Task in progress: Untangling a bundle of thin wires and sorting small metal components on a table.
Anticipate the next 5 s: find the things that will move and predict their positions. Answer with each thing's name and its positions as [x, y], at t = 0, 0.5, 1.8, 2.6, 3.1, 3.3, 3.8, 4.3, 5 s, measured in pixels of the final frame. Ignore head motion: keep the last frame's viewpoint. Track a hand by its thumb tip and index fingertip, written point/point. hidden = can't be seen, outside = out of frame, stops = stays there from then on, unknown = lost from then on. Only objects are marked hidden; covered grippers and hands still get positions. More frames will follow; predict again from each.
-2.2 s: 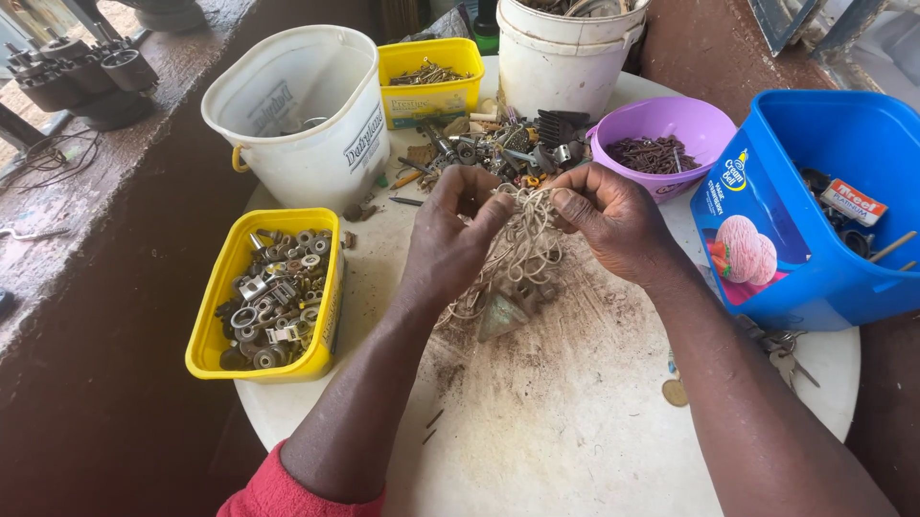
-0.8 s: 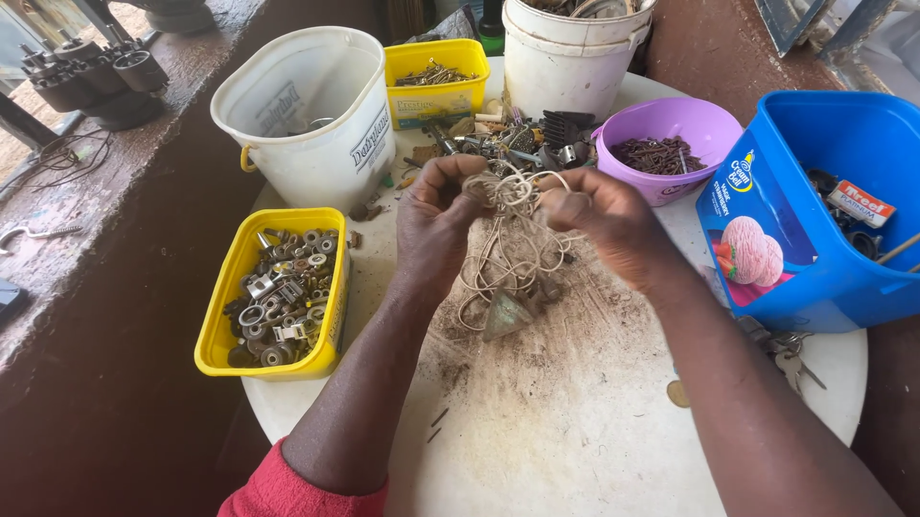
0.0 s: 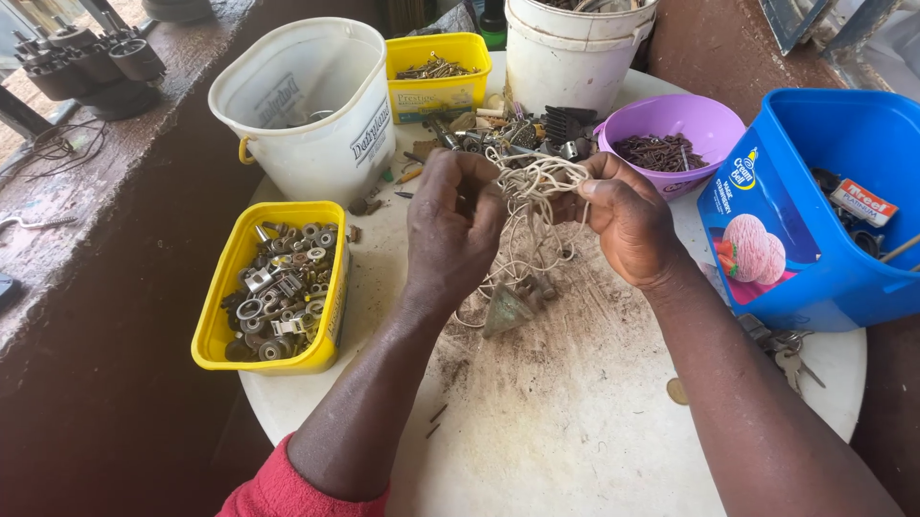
tangled off-white string: [529, 213] [520, 206] [555, 215] [613, 187] [572, 217] [529, 223] [529, 206] [582, 210] [590, 245]
conical metal plumb bob: [505, 312] [505, 312] [505, 312] [505, 312] [505, 312] [505, 312] [483, 302] [481, 311] [480, 309]
left hand: [482, 187]/[497, 173] [480, 197]/[480, 174] [512, 195]/[512, 196] [538, 265]/[545, 242] [501, 193]/[497, 192] [505, 191]/[492, 175] [490, 189]/[482, 146] [507, 266]/[514, 261] [518, 282]/[512, 280]
right hand: [585, 188]/[579, 181] [595, 188]/[584, 188] [583, 163]/[579, 153] [744, 95]/[751, 76] [696, 128]/[682, 117] [566, 194]/[570, 168] [604, 167]/[600, 162] [722, 97]/[711, 98] [595, 215]/[585, 189]

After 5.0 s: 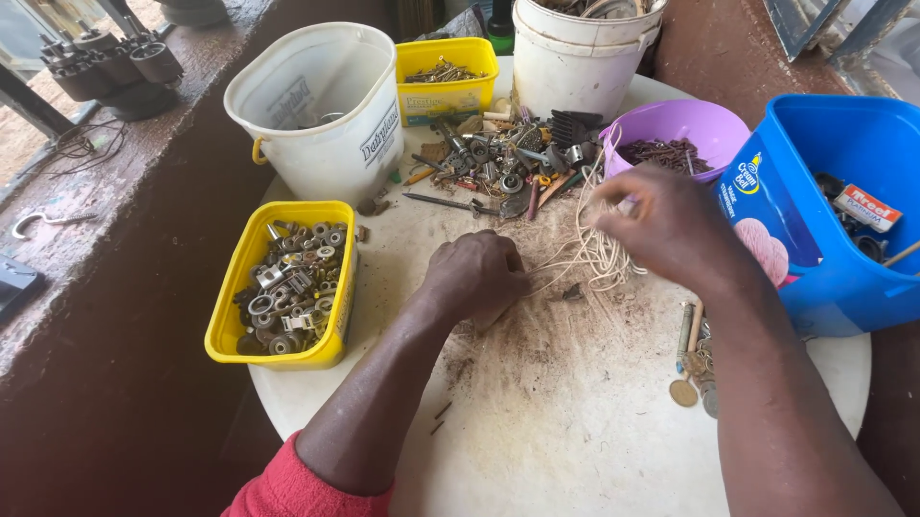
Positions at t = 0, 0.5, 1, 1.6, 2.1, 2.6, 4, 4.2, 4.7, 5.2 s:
tangled off-white string: [597, 247] [601, 233] [581, 259] [575, 218] [597, 217] [542, 259] [541, 260] [544, 243] [543, 259] [553, 248]
left hand: [524, 283]/[519, 281] [490, 275]/[514, 267] [561, 251]/[548, 256] [499, 184]/[508, 191] [470, 197]/[499, 182] [520, 209]/[529, 197] [509, 209]/[510, 214] [489, 199]/[493, 204] [500, 201]/[503, 204] [499, 215]/[502, 191]
right hand: [601, 217]/[592, 192] [633, 153]/[628, 145] [636, 141]/[645, 121] [646, 146]/[646, 146] [688, 128]/[690, 110] [588, 186]/[577, 160] [561, 222]/[559, 215] [578, 208]/[577, 203] [547, 221]/[539, 213] [611, 162]/[618, 153]

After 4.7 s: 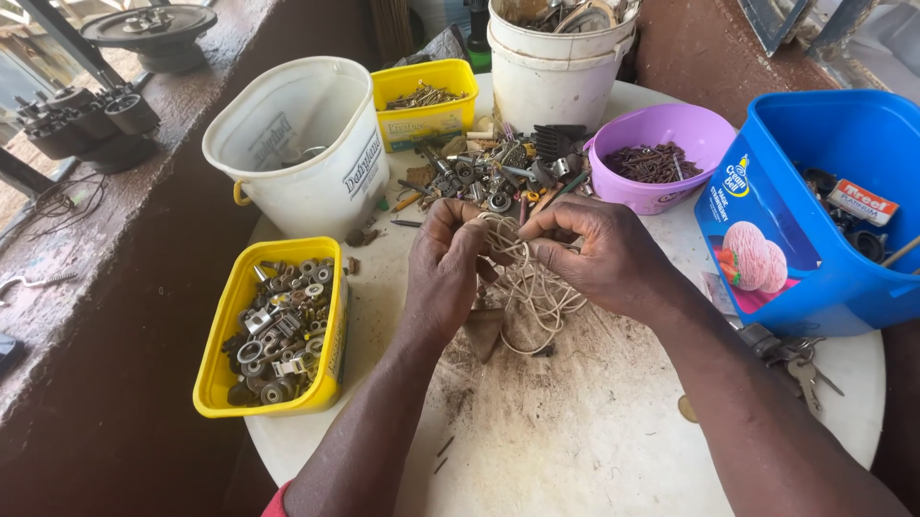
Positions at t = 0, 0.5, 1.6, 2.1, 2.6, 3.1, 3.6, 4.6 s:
tangled off-white string: [532, 281] [541, 269] [549, 267] [597, 261] [540, 273] [582, 236] [577, 227] [648, 267]
left hand: [483, 225]/[487, 228] [484, 239]/[485, 214] [509, 231]/[499, 251] [477, 222]/[470, 183] [478, 261]/[482, 242] [521, 241]/[517, 213] [405, 192]/[415, 178] [576, 296]/[601, 257]
right hand: [532, 243]/[523, 235] [592, 178]/[598, 169] [714, 127]/[718, 130] [872, 118]/[872, 68] [553, 261]/[565, 239] [627, 154]/[608, 144] [762, 100]/[750, 94] [838, 111]/[818, 91]

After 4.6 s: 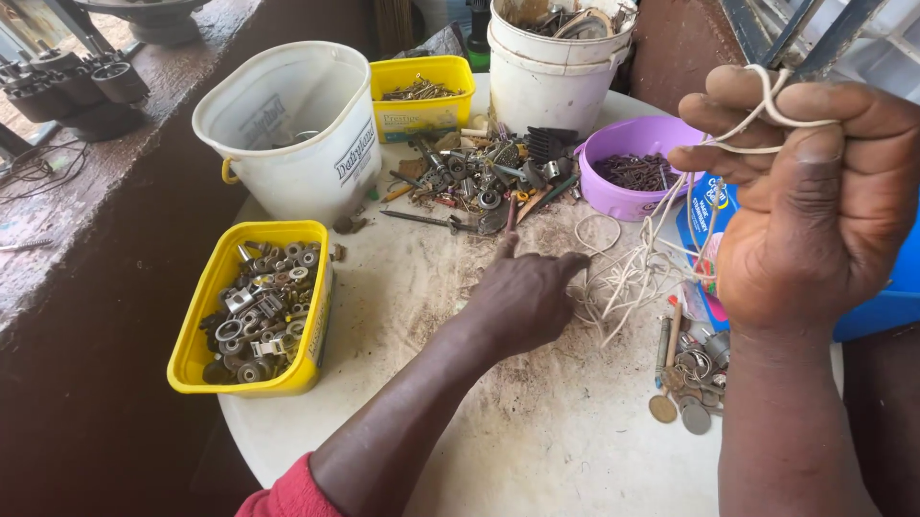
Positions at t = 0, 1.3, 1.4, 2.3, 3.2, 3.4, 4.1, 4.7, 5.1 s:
tangled off-white string: [632, 266] [531, 302] [549, 291] [606, 231] [628, 277] [601, 294] [611, 289] [611, 297] [594, 298]
left hand: [561, 296]/[587, 259] [481, 228]/[501, 216] [452, 216]/[466, 205] [554, 267]/[561, 209] [546, 212]/[534, 228] [512, 201]/[529, 191] [450, 241]/[457, 163] [332, 173]/[343, 157] [461, 192]/[446, 143]
right hand: [817, 126]/[801, 108] [505, 263]/[503, 263] [538, 239]/[525, 234] [764, 120]/[734, 104] [696, 160]/[695, 140] [557, 280]/[534, 195] [584, 190]/[571, 183] [607, 231]/[592, 219] [574, 239]/[561, 212]

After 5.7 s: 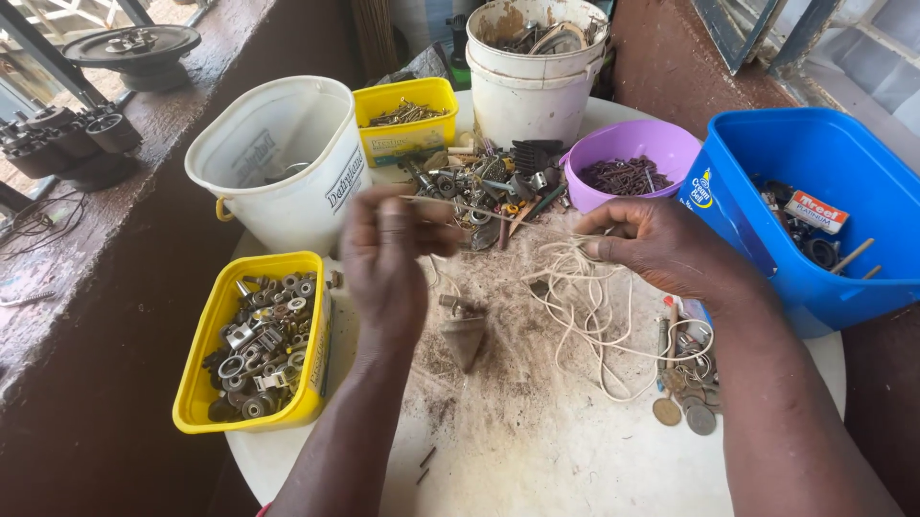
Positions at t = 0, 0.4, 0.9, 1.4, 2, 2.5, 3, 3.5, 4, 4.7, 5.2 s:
tangled off-white string: [582, 294] [576, 280] [575, 306] [559, 285] [573, 284] [528, 276] [516, 261] [514, 263] [539, 225] [609, 182] [595, 186]
left hand: [389, 203]/[405, 190] [406, 214]/[383, 164] [440, 210]/[459, 200] [440, 231]/[448, 186] [544, 273]/[547, 274] [496, 238]/[502, 241] [487, 234]/[496, 239] [458, 222]/[472, 223] [472, 228]/[478, 238] [496, 251]/[497, 233] [435, 242]/[447, 216]
right hand: [586, 250]/[575, 230] [592, 239]/[576, 199] [591, 276]/[566, 263] [577, 244]/[564, 247] [563, 228]/[549, 215] [548, 275]/[546, 262] [528, 266]/[527, 269] [547, 273]/[549, 262] [631, 178]/[640, 158] [681, 136]/[646, 147] [673, 142]/[640, 152]

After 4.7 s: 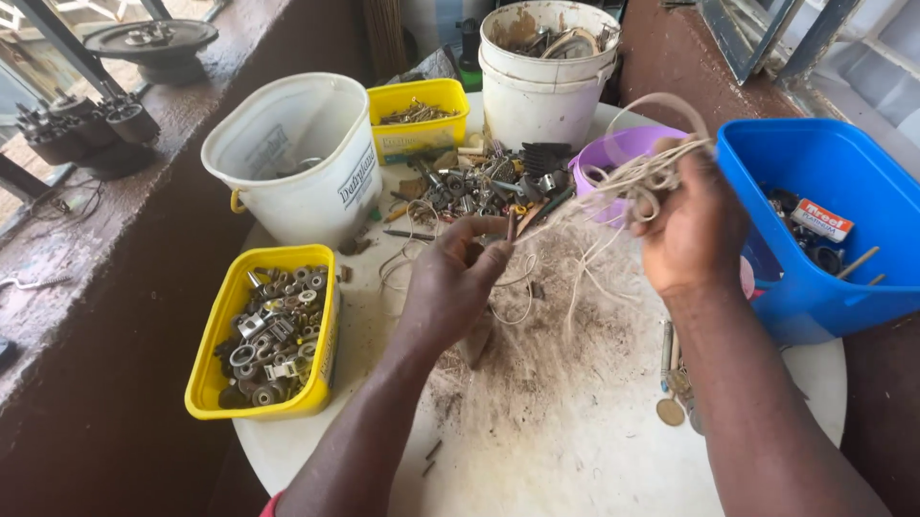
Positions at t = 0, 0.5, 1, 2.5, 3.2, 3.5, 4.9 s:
tangled off-white string: [618, 187] [603, 191] [569, 218] [491, 244] [475, 247] [482, 252] [477, 220]
left hand: [506, 251]/[507, 234] [446, 241]/[459, 216] [520, 235]/[531, 245] [437, 210]/[432, 243] [405, 202]/[406, 230] [429, 208]/[442, 225] [406, 206]/[412, 210]
right hand: [690, 144]/[655, 153] [682, 150]/[649, 159] [591, 194]/[576, 179] [858, 126]/[844, 139] [583, 242]/[613, 257] [510, 244]/[509, 242] [670, 174]/[679, 162]

